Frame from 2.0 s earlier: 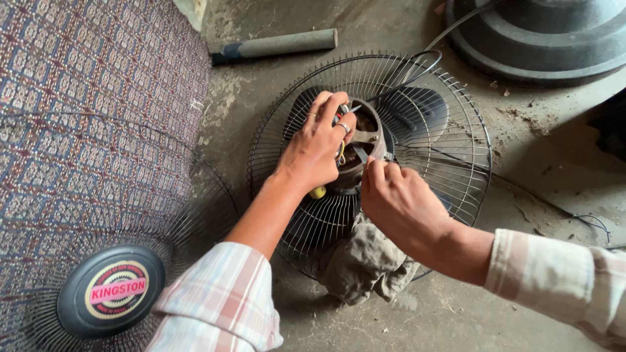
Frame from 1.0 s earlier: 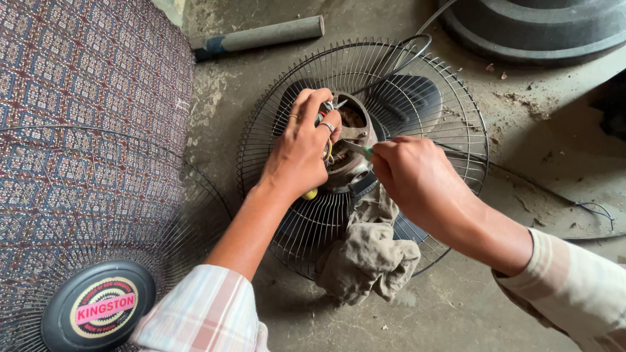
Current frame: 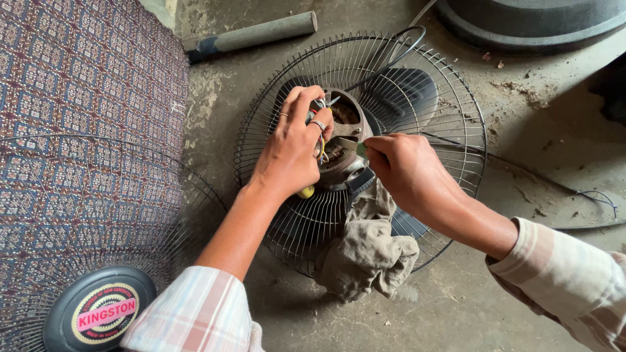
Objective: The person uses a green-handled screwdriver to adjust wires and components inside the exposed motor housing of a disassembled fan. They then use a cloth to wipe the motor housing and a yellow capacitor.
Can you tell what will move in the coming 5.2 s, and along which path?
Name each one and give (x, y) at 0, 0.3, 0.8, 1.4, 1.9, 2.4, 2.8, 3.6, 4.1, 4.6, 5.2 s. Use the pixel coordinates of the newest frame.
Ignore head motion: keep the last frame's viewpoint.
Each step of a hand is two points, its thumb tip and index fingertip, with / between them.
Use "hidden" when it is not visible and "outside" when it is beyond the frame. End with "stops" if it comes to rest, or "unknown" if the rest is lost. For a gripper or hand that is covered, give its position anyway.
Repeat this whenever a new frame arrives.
green-handled knife-like tool: (360, 149) (360, 150) (369, 154) (362, 163) (383, 175) (403, 168) (405, 168) (414, 163) (442, 145) (562, 73) (595, 84)
fan head with exposed motor, blades and wire guard: (347, 147) (351, 146) (350, 146) (346, 147) (339, 137) stops
left hand: (309, 144)/(322, 133) (310, 143)/(323, 134) (298, 149)/(326, 128) (292, 145)/(329, 129) (314, 164)/(326, 142) (358, 168)/(328, 147) (364, 154)/(326, 140) (353, 160)/(329, 141) (393, 222)/(396, 203) (534, 217)/(545, 221) (581, 229)/(593, 198)
right hand: (370, 153)/(366, 147) (365, 157)/(363, 147) (385, 158)/(379, 161) (373, 166)/(363, 166) (397, 180)/(386, 172) (423, 172)/(410, 168) (428, 172)/(413, 165) (436, 164)/(418, 159) (472, 151)/(449, 143) (606, 77)/(570, 78) outside/(603, 87)

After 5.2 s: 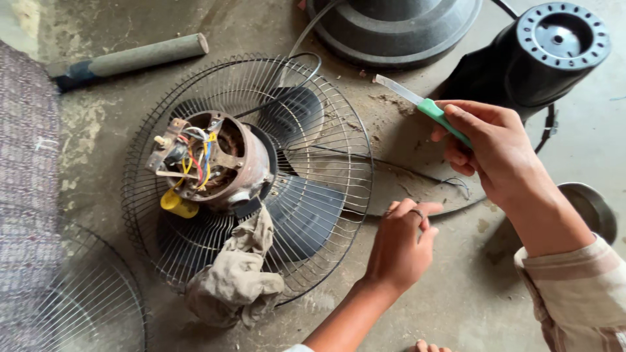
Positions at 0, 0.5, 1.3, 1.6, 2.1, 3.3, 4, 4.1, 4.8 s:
green-handled knife-like tool: (425, 107) (383, 138) (334, 160) (339, 161) (341, 162) (295, 185) (238, 194) (243, 196) (237, 182)
left hand: (437, 227)/(441, 199) (255, 220)/(233, 203) (254, 171)/(219, 169) (246, 171)/(220, 167) (241, 194)/(217, 179) (226, 213)/(193, 203) (195, 175)/(149, 136) stops
right hand: (451, 109)/(432, 108) (403, 139)/(388, 136) (354, 161)/(342, 158) (358, 161)/(345, 158) (361, 163)/(348, 159) (321, 189)/(301, 178) (251, 204)/(243, 193) (253, 205)/(247, 197) (251, 186)/(243, 192)

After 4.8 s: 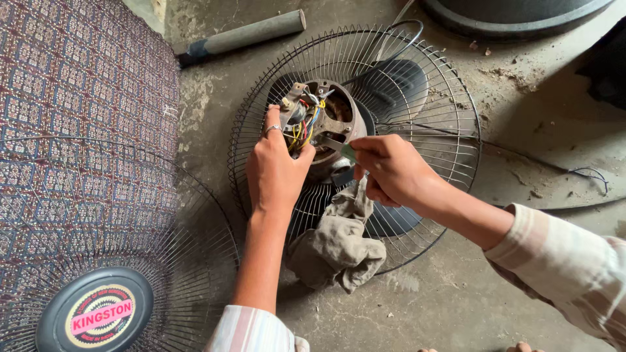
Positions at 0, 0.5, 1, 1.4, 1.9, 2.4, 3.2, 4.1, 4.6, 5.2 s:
green-handled knife-like tool: (345, 151) (348, 153) (350, 148) (350, 142) (347, 147) (345, 140) (341, 151) (327, 161) (320, 152) (372, 157)
left hand: (308, 144)/(272, 107) (307, 146)/(272, 105) (306, 145)/(271, 106) (305, 146)/(272, 107) (305, 143)/(272, 104) (303, 145)/(271, 104) (296, 141)/(276, 94) (290, 137)/(278, 94) (291, 139)/(278, 97) (287, 139)/(273, 99)
right hand: (359, 154)/(349, 161) (366, 157)/(350, 151) (365, 150)/(351, 145) (360, 144)/(348, 154) (362, 143)/(347, 139) (355, 138)/(342, 138) (355, 149)/(341, 151) (330, 177)/(323, 151) (331, 166)/(323, 149) (385, 161)/(366, 144)

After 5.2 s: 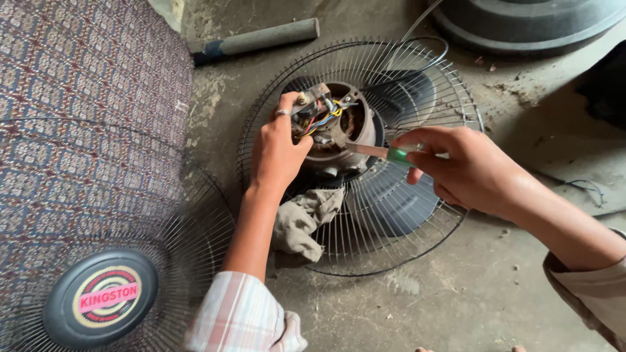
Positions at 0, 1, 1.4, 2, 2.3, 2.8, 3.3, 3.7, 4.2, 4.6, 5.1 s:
green-handled knife-like tool: (392, 154) (428, 137) (395, 143) (373, 118) (413, 115) (412, 109) (382, 108) (406, 73) (387, 80) (385, 92) (384, 90)
fan head with exposed motor, blades and wire guard: (340, 135) (348, 126) (342, 125) (339, 125) (340, 127) (344, 123) stops
left hand: (306, 135)/(297, 96) (287, 122)/(309, 91) (288, 122)/(307, 89) (285, 124)/(306, 90) (284, 123)/(306, 89) (280, 107)/(312, 70) (283, 106)/(311, 73) (278, 119)/(306, 79) (286, 118)/(302, 79) (285, 124)/(301, 81) (292, 127)/(302, 80)
right hand: (406, 158)/(387, 142) (445, 149)/(433, 132) (427, 157)/(403, 142) (398, 135)/(372, 117) (447, 126)/(429, 112) (439, 124)/(419, 108) (416, 124)/(381, 114) (435, 94)/(411, 76) (423, 94)/(386, 84) (413, 102)/(387, 97) (411, 97)/(382, 97)

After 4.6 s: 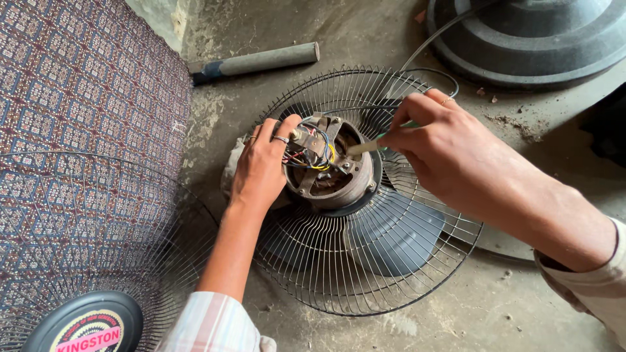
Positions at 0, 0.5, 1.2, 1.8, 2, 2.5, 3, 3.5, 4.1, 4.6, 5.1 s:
green-handled knife-like tool: (379, 142) (379, 140) (405, 150) (480, 148) (481, 155) (479, 164) (480, 168) (506, 153) (546, 145) (592, 136) (569, 131)
fan head with exposed motor, blades and wire guard: (335, 164) (338, 164) (343, 168) (364, 175) stops
left hand: (278, 158)/(295, 117) (284, 161)/(296, 116) (330, 136)/(341, 137) (344, 147)/(350, 154) (345, 142)/(347, 142) (344, 148)/(347, 147) (351, 136)/(349, 133) (371, 162)/(371, 155) (414, 201)/(414, 196) (503, 256)/(505, 253) (428, 183)/(454, 144)
right hand: (409, 155)/(382, 147) (407, 149)/(377, 147) (429, 164)/(412, 146) (513, 154)/(499, 142) (516, 163)/(500, 150) (514, 171)/(498, 157) (512, 180)/(492, 162) (547, 163)/(529, 148) (591, 153)/(573, 138) outside/(624, 125) (617, 137)/(597, 121)

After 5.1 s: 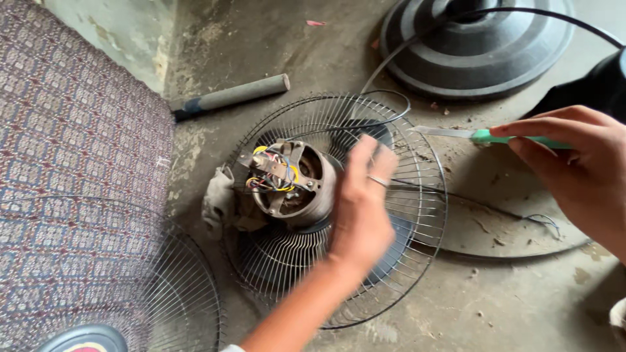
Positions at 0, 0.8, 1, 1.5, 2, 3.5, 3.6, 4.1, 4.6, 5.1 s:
green-handled knife-like tool: (479, 136) (322, 147) (329, 140) (325, 156) (308, 142) (325, 151) (326, 158) (322, 160) (321, 172) (323, 157)
fan head with exposed motor, blades and wire guard: (297, 183) (287, 177) (287, 178) (287, 181) (283, 181) (289, 182) stops
left hand: (373, 192)/(389, 156) (254, 147)/(256, 147) (253, 145)/(255, 146) (252, 148)/(254, 149) (252, 148)/(256, 151) (246, 148)/(260, 146) (246, 147)/(260, 142) (250, 147)/(265, 132) (250, 149)/(268, 142) (250, 144)/(261, 147)
right hand: (516, 138)/(499, 126) (345, 157)/(334, 141) (349, 143)/(344, 126) (338, 162)/(338, 150) (331, 145)/(322, 136) (341, 140)/(342, 144) (344, 152)/(343, 150) (337, 156)/(353, 165) (336, 154)/(354, 171) (338, 140)/(357, 159)

